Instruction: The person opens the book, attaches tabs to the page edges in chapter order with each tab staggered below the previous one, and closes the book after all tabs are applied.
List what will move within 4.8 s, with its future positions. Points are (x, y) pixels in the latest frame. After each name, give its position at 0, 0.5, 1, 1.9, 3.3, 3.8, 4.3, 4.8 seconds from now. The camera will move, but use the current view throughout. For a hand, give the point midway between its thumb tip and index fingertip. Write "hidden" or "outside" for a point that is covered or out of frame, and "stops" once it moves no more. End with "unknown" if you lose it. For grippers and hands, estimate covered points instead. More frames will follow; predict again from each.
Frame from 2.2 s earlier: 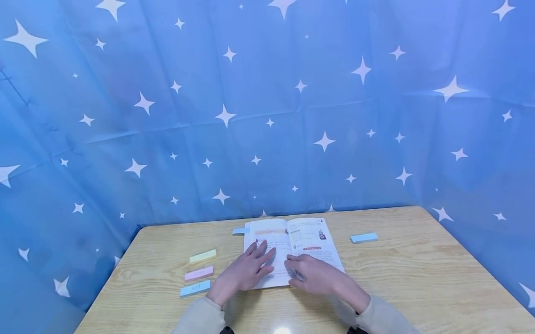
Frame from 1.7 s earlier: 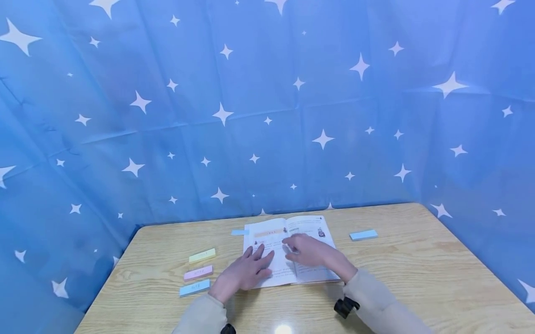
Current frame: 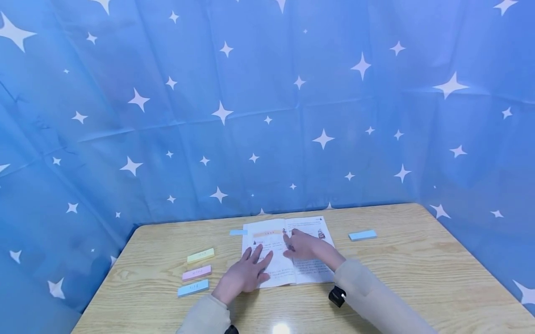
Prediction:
yellow sticky tab pad: (201, 255) (201, 255) (201, 255) (201, 255) (202, 246) (224, 239) (264, 249) (272, 257)
right hand: (290, 246) (293, 269) (306, 296) (305, 290) (313, 285) (298, 264) (291, 251) (291, 255)

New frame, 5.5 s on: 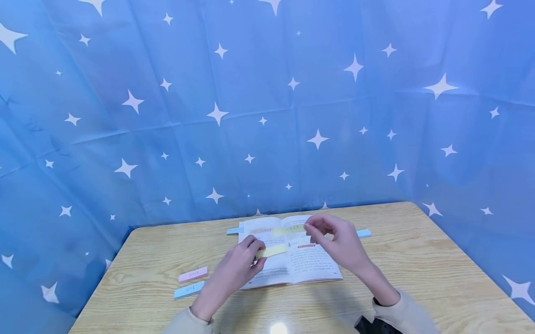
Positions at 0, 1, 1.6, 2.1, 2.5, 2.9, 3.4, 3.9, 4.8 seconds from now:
yellow sticky tab pad: (272, 250) (319, 246) (346, 249) (362, 252) (369, 253) (370, 253) (366, 253) stops
single yellow sticky tab: (290, 229) (345, 198) (350, 197) (356, 196) (363, 194) (359, 196) (348, 203) (339, 212) (332, 228)
left hand: (272, 256) (318, 249) (341, 251) (360, 252) (365, 255) (365, 254) (347, 249) (333, 248) (331, 246)
right hand: (313, 228) (369, 201) (374, 199) (378, 199) (385, 197) (380, 198) (368, 204) (358, 210) (348, 225)

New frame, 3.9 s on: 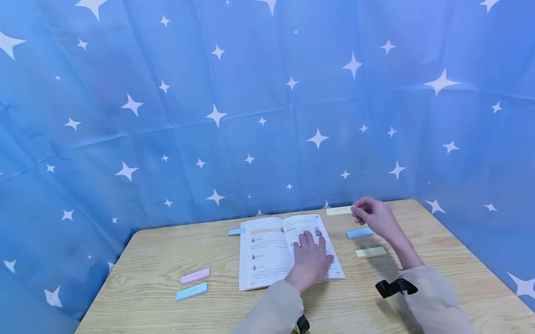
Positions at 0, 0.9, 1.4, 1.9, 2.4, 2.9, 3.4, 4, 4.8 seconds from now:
single yellow sticky tab: (339, 211) (334, 227) (334, 228) (335, 229) hidden hidden hidden (334, 231) (334, 231)
left hand: (334, 247) (332, 245) (332, 244) (332, 244) (333, 245) (332, 245) (332, 245) (320, 248) (290, 266)
right hand: (359, 209) (350, 224) (349, 226) (347, 222) (331, 234) (339, 235) (333, 237) (329, 238) (327, 266)

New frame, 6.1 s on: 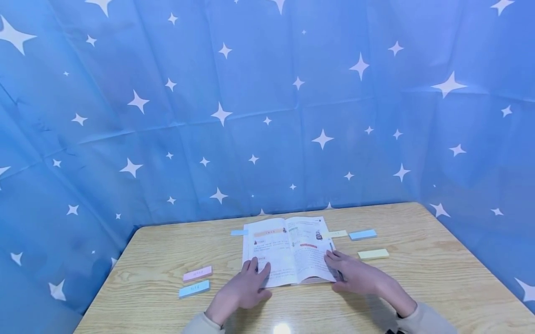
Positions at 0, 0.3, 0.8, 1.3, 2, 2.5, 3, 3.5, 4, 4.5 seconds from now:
single yellow sticky tab: (336, 234) (332, 237) (328, 234) (336, 229) (296, 213) (269, 203) (243, 221) (237, 242) stops
left hand: (277, 279) (277, 278) (278, 278) (277, 278) (282, 252) (284, 238) (277, 250) (275, 265) stops
right hand: (333, 274) (328, 274) (325, 264) (327, 251) (305, 251) (295, 259) (296, 271) (296, 273) (295, 270) (290, 237)

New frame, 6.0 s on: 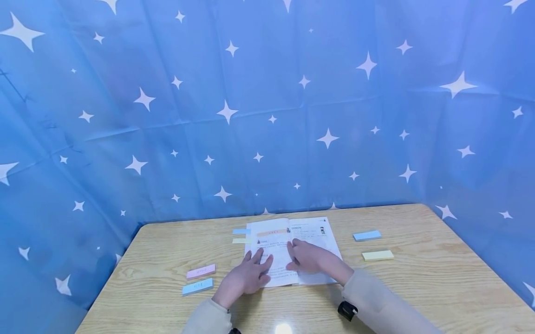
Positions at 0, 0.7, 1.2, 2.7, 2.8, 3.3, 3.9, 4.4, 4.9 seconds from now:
pink sticky tab pad: (201, 272) (201, 272) (201, 272) (201, 272) (201, 272) (203, 271) (214, 253) (241, 253) (265, 258)
left hand: (277, 268) (277, 268) (277, 268) (214, 268) (212, 271) (208, 272) (221, 257) (245, 257) (267, 262)
right hand: (293, 257) (299, 291) (297, 278) (297, 279) (297, 279) (297, 278) (298, 276) (300, 264) (291, 257)

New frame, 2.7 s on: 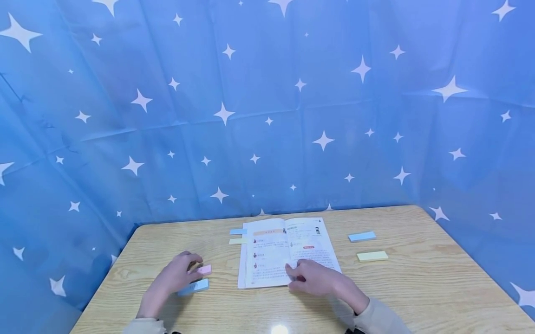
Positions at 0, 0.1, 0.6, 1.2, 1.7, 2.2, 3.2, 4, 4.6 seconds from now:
pink sticky tab pad: (201, 271) (201, 271) (199, 271) (211, 253) (237, 253) (260, 257) (269, 264) (271, 254) (299, 248)
single pink sticky tab: hidden hidden hidden hidden hidden hidden (270, 263) (281, 243) (318, 220)
left hand: (210, 269) (208, 271) (204, 272) (217, 257) (241, 257) (263, 261) (270, 267) (271, 261) (298, 251)
right hand: (293, 278) (293, 278) (293, 278) (293, 276) (295, 264) (287, 257) (283, 265) (303, 243) (341, 221)

